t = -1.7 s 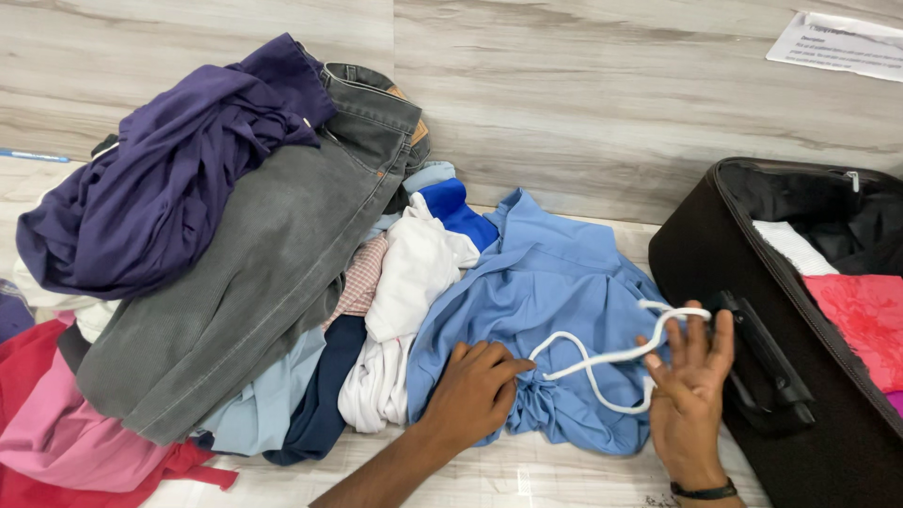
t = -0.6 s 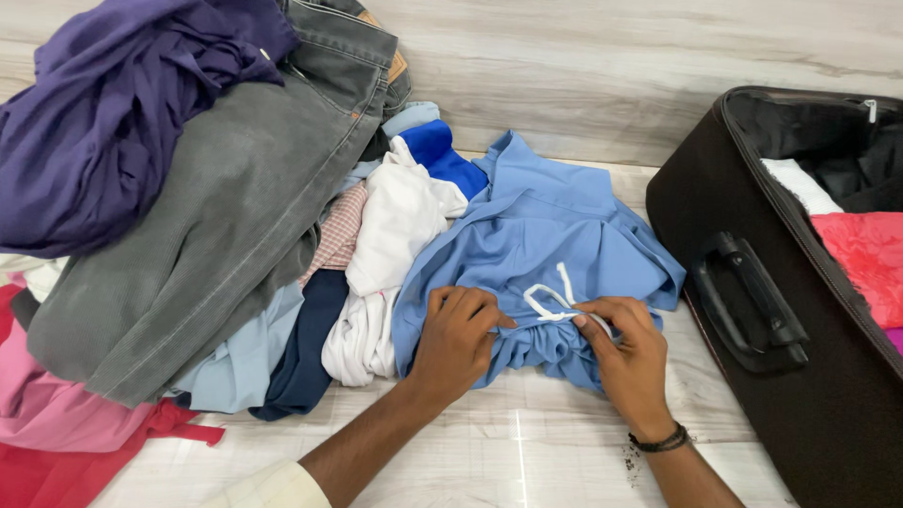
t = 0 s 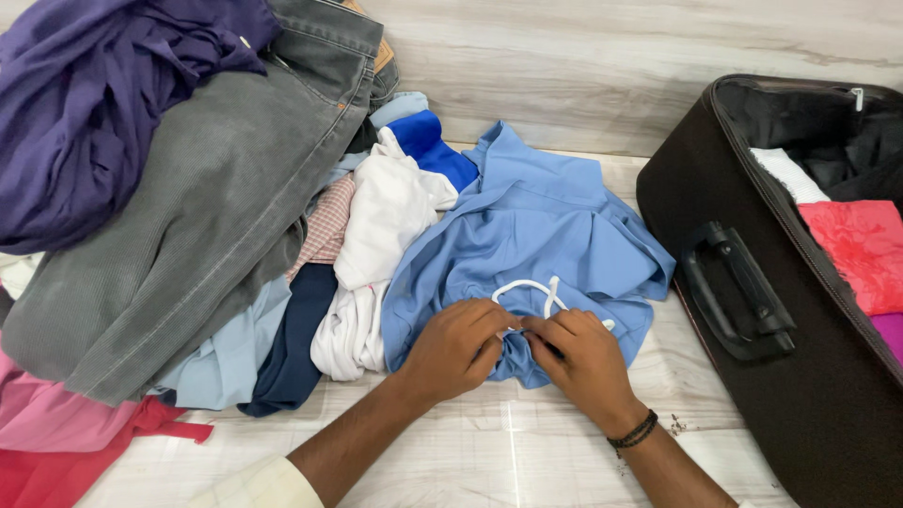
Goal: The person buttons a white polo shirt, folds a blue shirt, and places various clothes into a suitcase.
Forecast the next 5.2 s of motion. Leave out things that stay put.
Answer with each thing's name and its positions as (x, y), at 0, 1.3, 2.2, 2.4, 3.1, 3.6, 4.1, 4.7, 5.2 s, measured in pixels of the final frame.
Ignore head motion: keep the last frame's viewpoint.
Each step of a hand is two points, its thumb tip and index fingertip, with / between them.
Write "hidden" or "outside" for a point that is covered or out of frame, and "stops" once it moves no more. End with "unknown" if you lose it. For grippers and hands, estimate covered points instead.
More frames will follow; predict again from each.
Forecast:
light blue drawstring pants: (529, 254) (534, 252) (536, 251) (533, 253) (533, 250) (548, 263) (519, 276) (574, 267) (656, 240)
left hand: (496, 338)/(512, 324) (517, 340)/(513, 332) (515, 334)/(504, 326) (516, 329)/(509, 324) (491, 266)/(501, 290) (542, 165)/(554, 108) (492, 175)/(477, 163) (547, 260)/(535, 121) (605, 379)/(609, 341)
right hand: (529, 339)/(524, 321) (530, 346)/(536, 337) (539, 352)/(529, 343) (548, 343)/(540, 335) (534, 331)/(539, 325) (739, 169)/(700, 148) (566, 252)/(563, 217) (590, 200)/(562, 177) (783, 155)/(724, 126)

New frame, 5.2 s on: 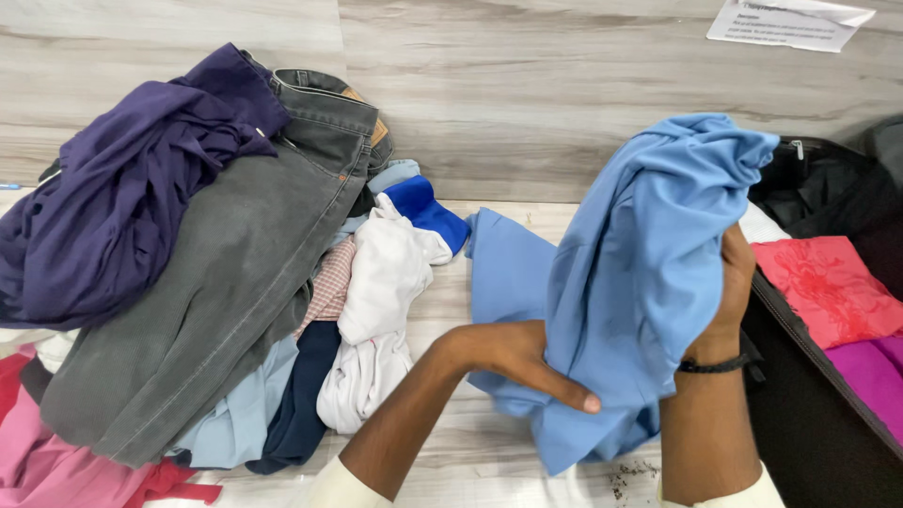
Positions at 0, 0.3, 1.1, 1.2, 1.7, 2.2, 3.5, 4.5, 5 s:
light blue drawstring pants: (621, 289) (665, 312) (493, 303) (481, 336) (580, 310) (514, 270) (507, 301) (518, 324) (535, 343)
left hand: (585, 418)/(592, 383) (579, 441)/(592, 400) (477, 265)/(464, 229) (492, 278)/(488, 239) (545, 340)/(547, 254) (471, 220)/(493, 210) (504, 332)/(498, 284) (499, 328)/(511, 295) (524, 351)/(524, 329)
right hand: (718, 214)/(669, 191) (764, 199)/(694, 192) (533, 311)/(569, 315) (518, 317)/(553, 262) (641, 235)/(641, 186) (541, 293)/(568, 215) (541, 321)/(524, 266) (550, 353)/(539, 313) (574, 330)/(590, 293)

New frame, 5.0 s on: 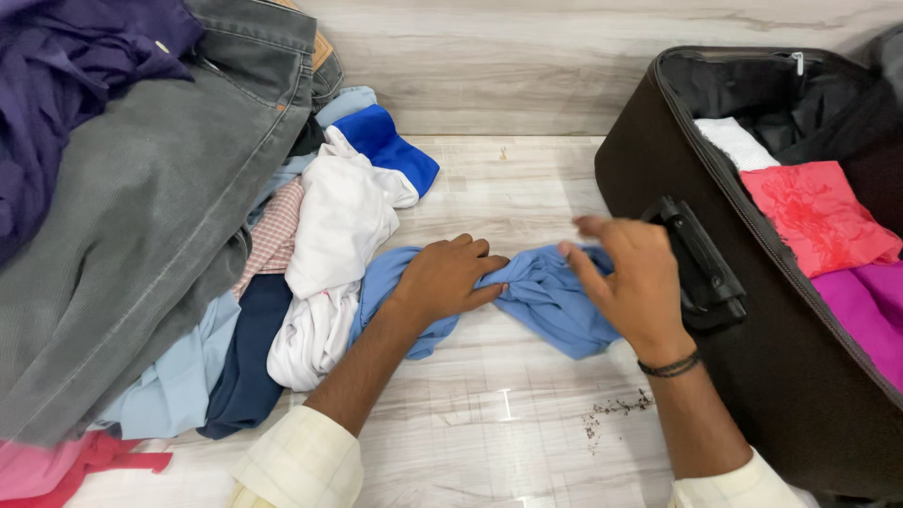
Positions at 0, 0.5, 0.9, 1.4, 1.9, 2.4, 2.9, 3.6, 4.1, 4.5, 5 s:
light blue drawstring pants: (515, 282) (497, 312) (482, 323) (492, 331) (317, 214) (327, 213) (309, 220) stops
coral red button-up shirt: (815, 216) (815, 216) (815, 216) (815, 216) (815, 216) (815, 216) (815, 216) (808, 210) (793, 221) (876, 162) (599, 100)
left hand: (503, 291)/(503, 268) (481, 363)/(487, 298) (486, 402)/(487, 333) (464, 427)/(507, 373) (345, 295)/(300, 230) (334, 288)/(307, 227) (444, 225)/(417, 184) (781, 268)/(771, 247) (767, 264)/(756, 230) (835, 118)/(846, 113) (444, 206)/(484, 162)
right hand: (556, 266)/(574, 226) (547, 284)/(534, 269) (540, 280)/(550, 216) (524, 257)/(494, 229) (307, 146)/(293, 99) (340, 143)/(320, 109) (494, 165)/(492, 125) (834, 278)/(833, 224) (817, 251)/(805, 230) (902, 178)/(881, 142) (664, 156)/(646, 90)

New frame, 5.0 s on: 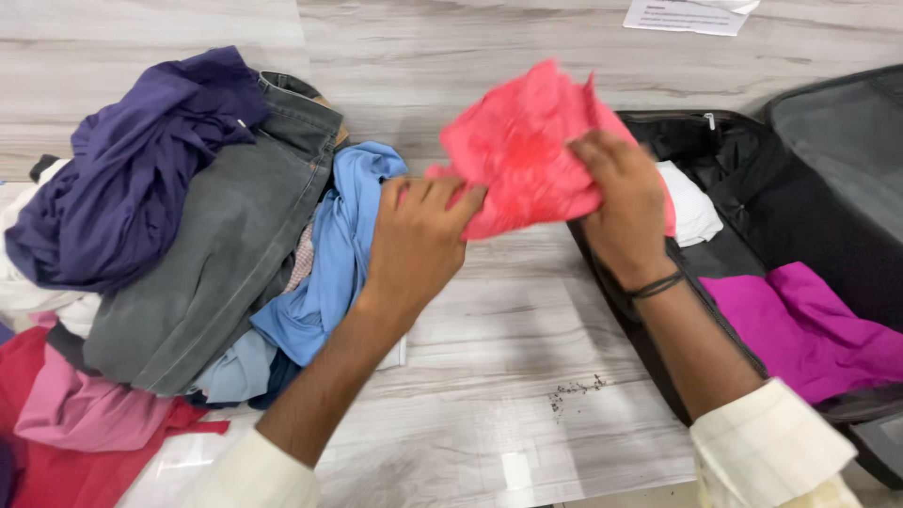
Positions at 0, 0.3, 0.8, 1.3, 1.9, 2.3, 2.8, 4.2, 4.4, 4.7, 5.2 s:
coral red button-up shirt: (533, 155) (471, 312) (500, 342) (506, 344) (511, 348) (531, 351) (513, 357) (519, 336) (514, 335) (503, 333) (501, 314)
left hand: (453, 223)/(478, 194) (437, 395)/(440, 360) (439, 388)/(424, 346) (437, 384)/(429, 344) (486, 393)/(500, 382) (452, 399)/(489, 364) (457, 320)/(463, 327) (432, 340)/(443, 327) (389, 360)/(403, 347) (428, 273)/(429, 246) (419, 300)/(438, 284)
right hand: (595, 188)/(576, 148) (499, 353)/(483, 317) (557, 353)/(588, 321) (531, 366)/(527, 309) (508, 395)/(501, 352) (511, 382)/(506, 344) (522, 353)/(521, 320) (552, 439)/(546, 421) unknown

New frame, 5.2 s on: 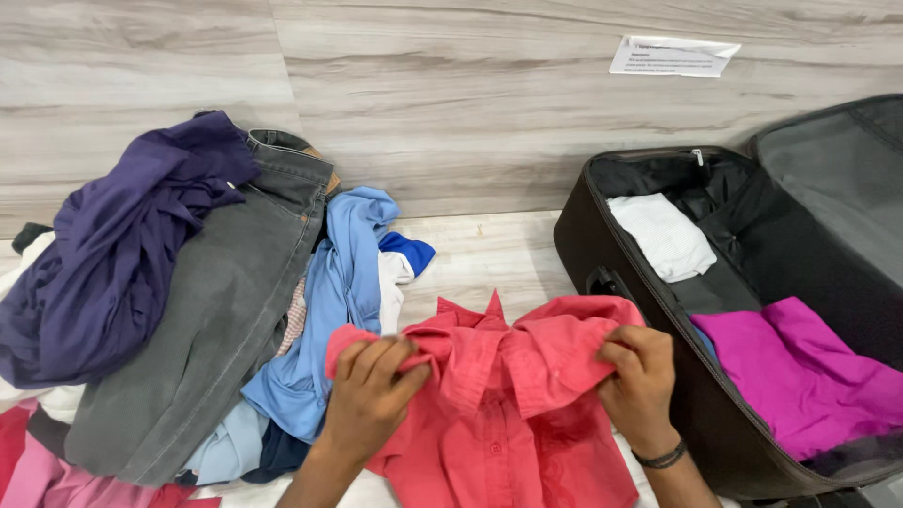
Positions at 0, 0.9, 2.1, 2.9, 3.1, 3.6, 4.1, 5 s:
coral red button-up shirt: (494, 402) (514, 415) (481, 436) (474, 406) (472, 405) (551, 392) (499, 369) (484, 377)
white garment with royal blue panel: (392, 282) (392, 282) (392, 282) (350, 322) (319, 375) stops
left hand: (402, 370)/(423, 354) (382, 441)/(354, 391) (428, 304)/(409, 275) (354, 283)/(336, 265) (388, 332)/(382, 309) (467, 404)/(475, 378) (409, 345)/(401, 296) (451, 278)/(440, 266)
right hand: (600, 352)/(595, 339) (680, 425)/(688, 416) (532, 340)/(536, 327) (492, 306)/(500, 296) (500, 302)/(506, 292) (560, 331)/(568, 331) (561, 338)/(566, 308) (500, 267)/(515, 262)

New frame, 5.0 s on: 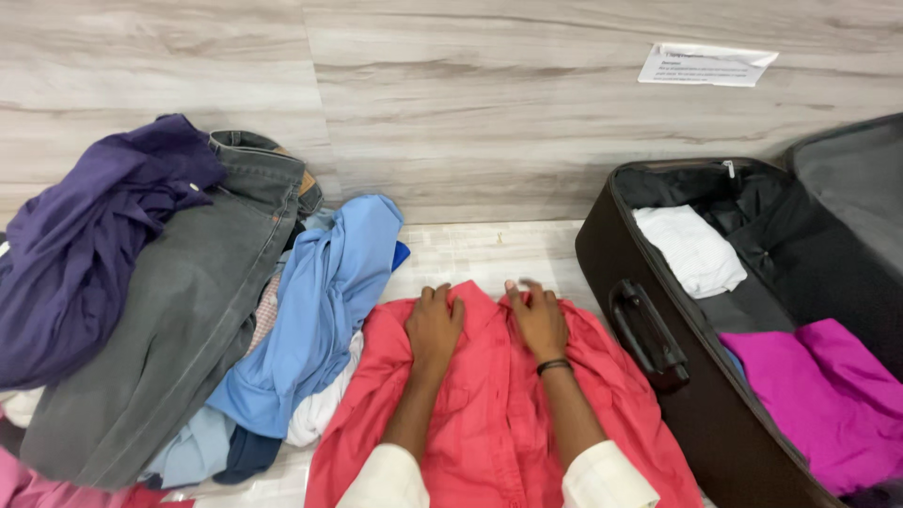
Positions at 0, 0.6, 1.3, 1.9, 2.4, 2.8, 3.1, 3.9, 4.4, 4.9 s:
left hand: (459, 297)/(447, 284) (451, 329)/(454, 283) (458, 326)/(464, 318) (457, 330)/(457, 333) (462, 339)/(457, 342) (425, 311)/(428, 322) (428, 313)/(432, 323) (431, 305)/(426, 324) (460, 319)/(455, 294) (448, 318)/(454, 305)
right hand: (509, 286)/(524, 281) (461, 325)/(478, 299) (487, 324)/(492, 326) (484, 342)/(500, 336) (489, 325)/(496, 320) (496, 326)/(489, 322) (502, 342)/(489, 302) (481, 328)/(486, 314) (485, 318)/(491, 311) (487, 329)/(497, 286)

